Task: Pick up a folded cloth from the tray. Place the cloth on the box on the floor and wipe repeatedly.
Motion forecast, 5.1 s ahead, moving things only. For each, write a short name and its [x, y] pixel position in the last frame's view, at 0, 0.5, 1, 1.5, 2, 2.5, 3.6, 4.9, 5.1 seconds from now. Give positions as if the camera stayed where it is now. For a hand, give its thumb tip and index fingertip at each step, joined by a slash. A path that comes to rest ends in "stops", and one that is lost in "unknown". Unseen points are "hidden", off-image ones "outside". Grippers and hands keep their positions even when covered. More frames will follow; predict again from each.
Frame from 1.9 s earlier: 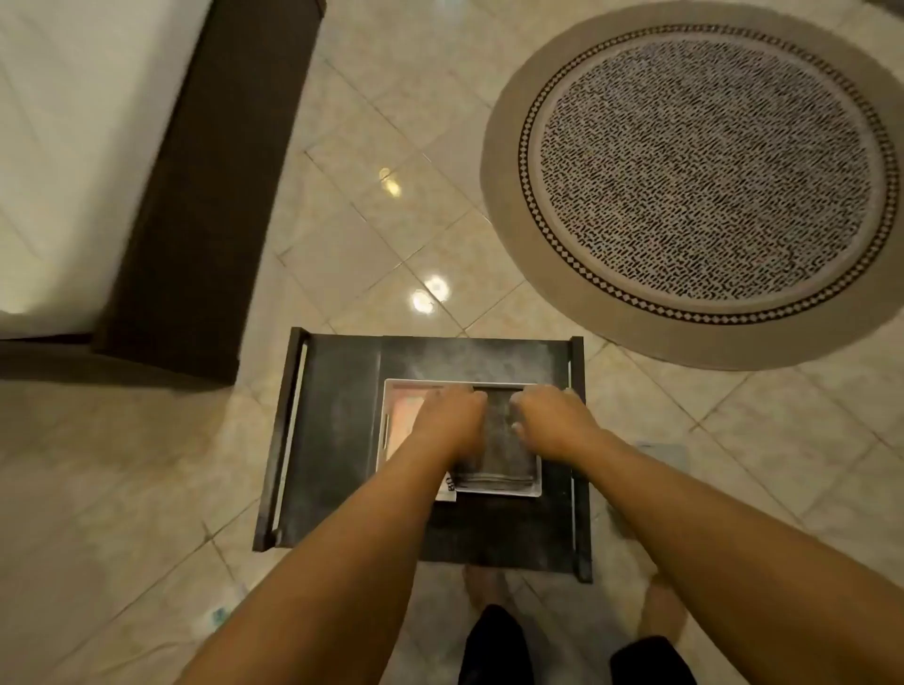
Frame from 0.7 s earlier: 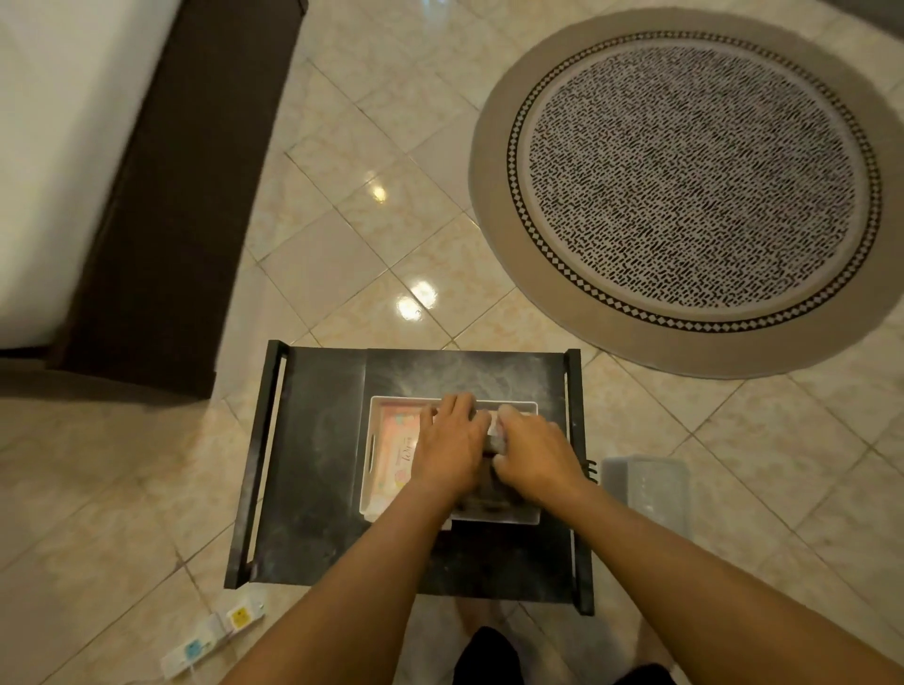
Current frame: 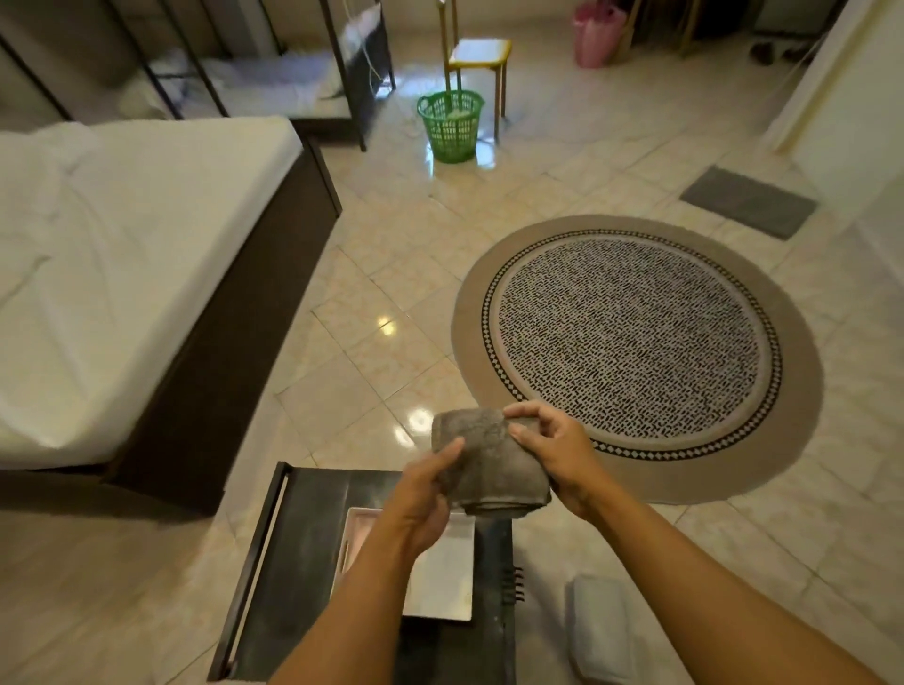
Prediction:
folded gray cloth: [489, 462] [635, 513] [622, 593] [608, 598] outside [620, 657] [601, 634] [596, 656] [597, 658]
left hand: [467, 443]/[473, 441] [601, 499]/[598, 488] [596, 582]/[597, 564] [584, 592]/[587, 585] [597, 674]/[597, 667] [596, 640]/[596, 635] [592, 629]/[580, 596] [618, 657]/[616, 620] [621, 656]/[621, 621]
right hand: [511, 432]/[503, 416] [658, 529]/[638, 471] [647, 611]/[625, 558] [630, 618]/[608, 567] outside/[635, 658] [647, 681]/[633, 631] [626, 647]/[624, 606] [628, 657]/[619, 605] [630, 660]/[618, 608]

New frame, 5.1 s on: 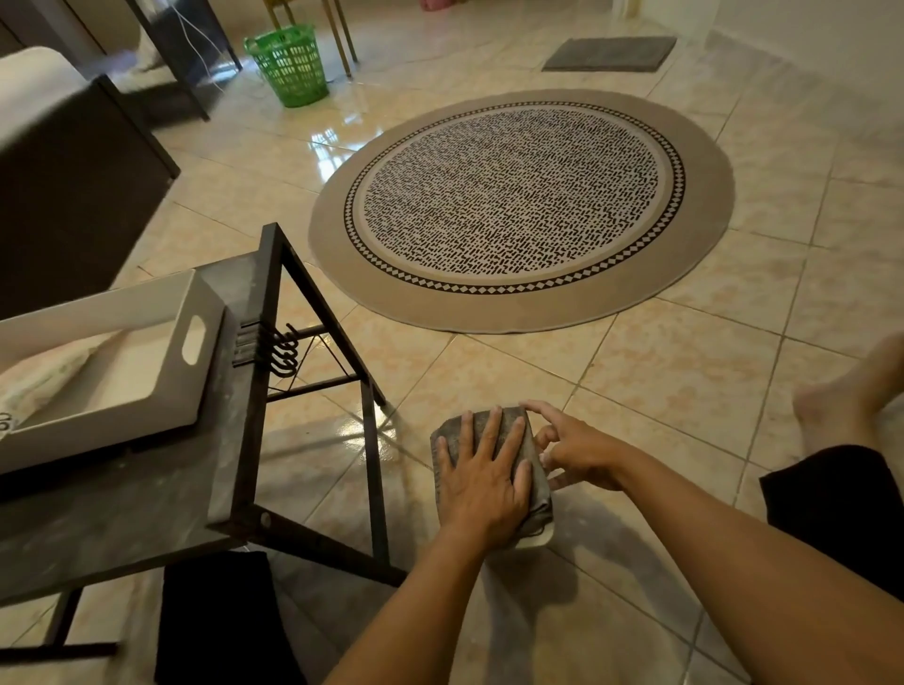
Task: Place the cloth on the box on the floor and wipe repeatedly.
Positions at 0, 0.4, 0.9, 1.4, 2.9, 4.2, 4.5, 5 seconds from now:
folded gray cloth: [492, 475] [491, 475] [486, 482] [483, 476] [478, 476] [471, 482] [477, 494] [473, 511]
left hand: [525, 458]/[516, 411] [527, 459]/[516, 410] [518, 466]/[507, 415] [517, 453]/[507, 406] [513, 458]/[500, 409] [495, 460]/[472, 416] [511, 473]/[490, 425] [507, 492]/[491, 441]
right hand: [546, 465]/[515, 404] [545, 466]/[517, 407] [540, 466]/[514, 407] [535, 466]/[510, 408] [526, 459]/[506, 408] [522, 457]/[509, 409] [532, 473]/[510, 411] [532, 478]/[515, 411]

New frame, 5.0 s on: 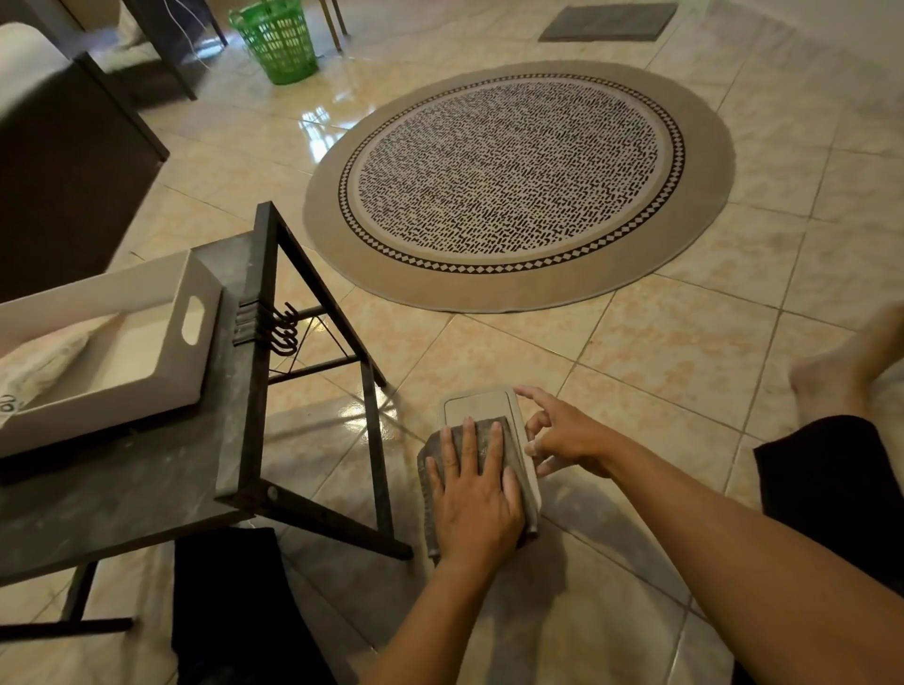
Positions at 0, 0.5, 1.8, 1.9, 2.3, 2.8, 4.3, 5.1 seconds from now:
folded gray cloth: [475, 484] [479, 492] [481, 481] [475, 475] [475, 472] [490, 475] [462, 465] [448, 469]
light gray lidded plastic box: [490, 469] [490, 469] [490, 469] [489, 457] [493, 449] [502, 446] [490, 456] [490, 456]
left hand: [508, 466]/[491, 417] [523, 471]/[509, 422] [523, 455]/[499, 409] [514, 452]/[493, 406] [517, 464]/[512, 415] [536, 460]/[522, 419] [495, 440]/[472, 398] [486, 444]/[462, 401]
right hand: [532, 451]/[514, 387] [537, 459]/[512, 390] [538, 464]/[534, 391] [532, 464]/[545, 396] [527, 380]/[510, 378] [554, 401]/[530, 369] [546, 436]/[524, 402] [542, 436]/[524, 400]

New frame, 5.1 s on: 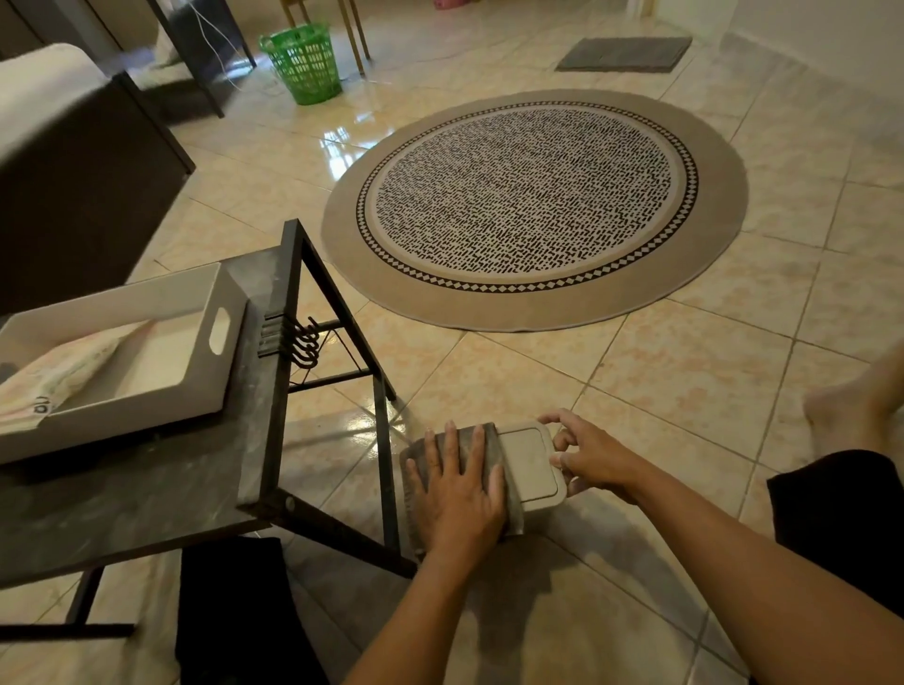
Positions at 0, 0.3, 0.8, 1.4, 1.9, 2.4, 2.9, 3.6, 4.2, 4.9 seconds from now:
folded gray cloth: [459, 487] [464, 480] [470, 490] [509, 477] [513, 473] [510, 476] [506, 479] [478, 467] [514, 485] [514, 469]
light gray lidded plastic box: [497, 479] [497, 479] [497, 479] [497, 479] [497, 479] [497, 479] [497, 479] [497, 479] [497, 479] [532, 461]
left hand: [497, 464]/[474, 419] [504, 458]/[485, 413] [516, 471]/[496, 425] [549, 458]/[533, 412] [558, 451]/[539, 407] [554, 452]/[535, 407] [549, 456]/[529, 413] [516, 441]/[496, 400] [557, 465]/[540, 418] [554, 450]/[536, 406]
right hand: [554, 457]/[536, 421] [553, 456]/[536, 421] [549, 455]/[533, 419] [570, 461]/[548, 417] [592, 460]/[571, 415] [594, 461]/[572, 416] [587, 461]/[570, 416] [587, 460]/[569, 415] [589, 459]/[569, 418] [592, 463]/[594, 417]

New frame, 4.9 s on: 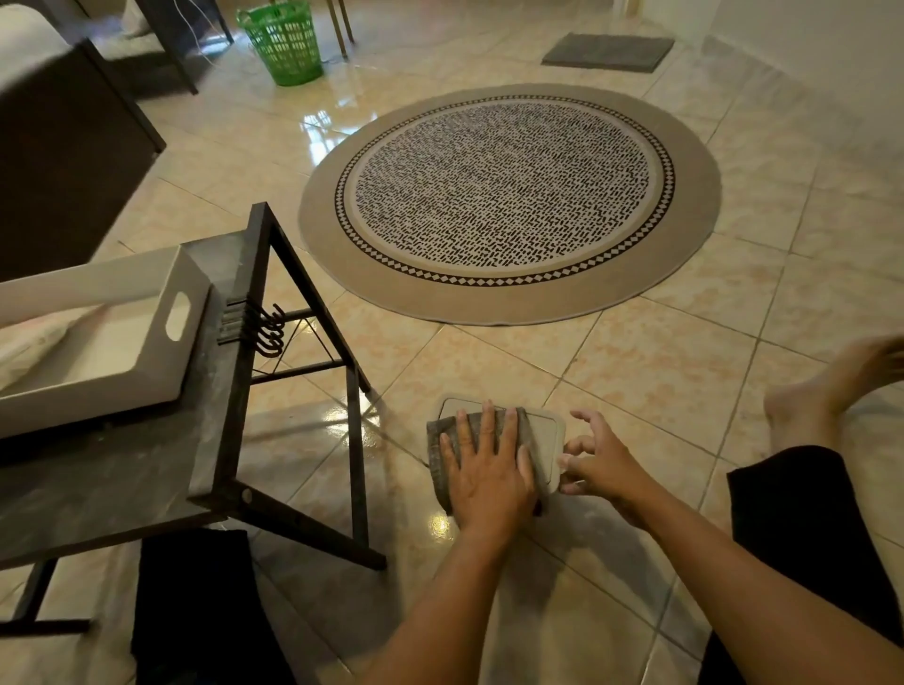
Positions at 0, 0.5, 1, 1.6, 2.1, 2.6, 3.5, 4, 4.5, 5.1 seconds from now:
folded gray cloth: [483, 462] [471, 466] [480, 473] [478, 461] [503, 467] [493, 475] [503, 499] [503, 478] [498, 495] [505, 479]
light gray lidded plastic box: [499, 453] [497, 454] [496, 482] [500, 480] [507, 473] stops
left hand: [523, 443]/[506, 399] [513, 446]/[501, 402] [518, 444]/[503, 399] [506, 437]/[487, 394] [544, 442]/[532, 397] [532, 454]/[522, 407] [549, 466]/[525, 423] [545, 451]/[530, 406] [550, 478]/[521, 420] [544, 451]/[527, 405]
right hand: [560, 456]/[564, 411] [534, 415]/[517, 411] [541, 479]/[528, 437] [540, 464]/[515, 402] [554, 457]/[521, 399] stops

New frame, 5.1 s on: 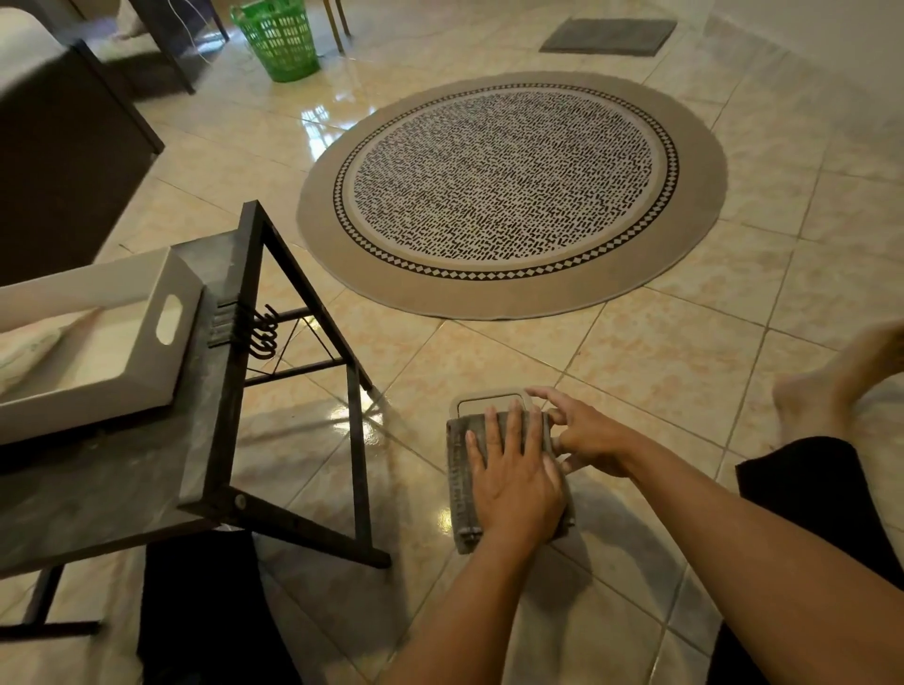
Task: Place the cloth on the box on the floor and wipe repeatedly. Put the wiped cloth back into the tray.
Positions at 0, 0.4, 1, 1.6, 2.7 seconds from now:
folded gray cloth: [507, 477] [507, 459] [503, 433] [240, 326] [83, 343]
left hand: [547, 448]/[528, 401] [477, 430]/[451, 432] [489, 408]/[490, 412] [139, 293]/[138, 289] [55, 322]/[45, 291]
right hand: [553, 452]/[520, 391] [550, 441]/[527, 380] [521, 378]/[533, 361] [300, 312]/[286, 192] [104, 348]/[130, 325]

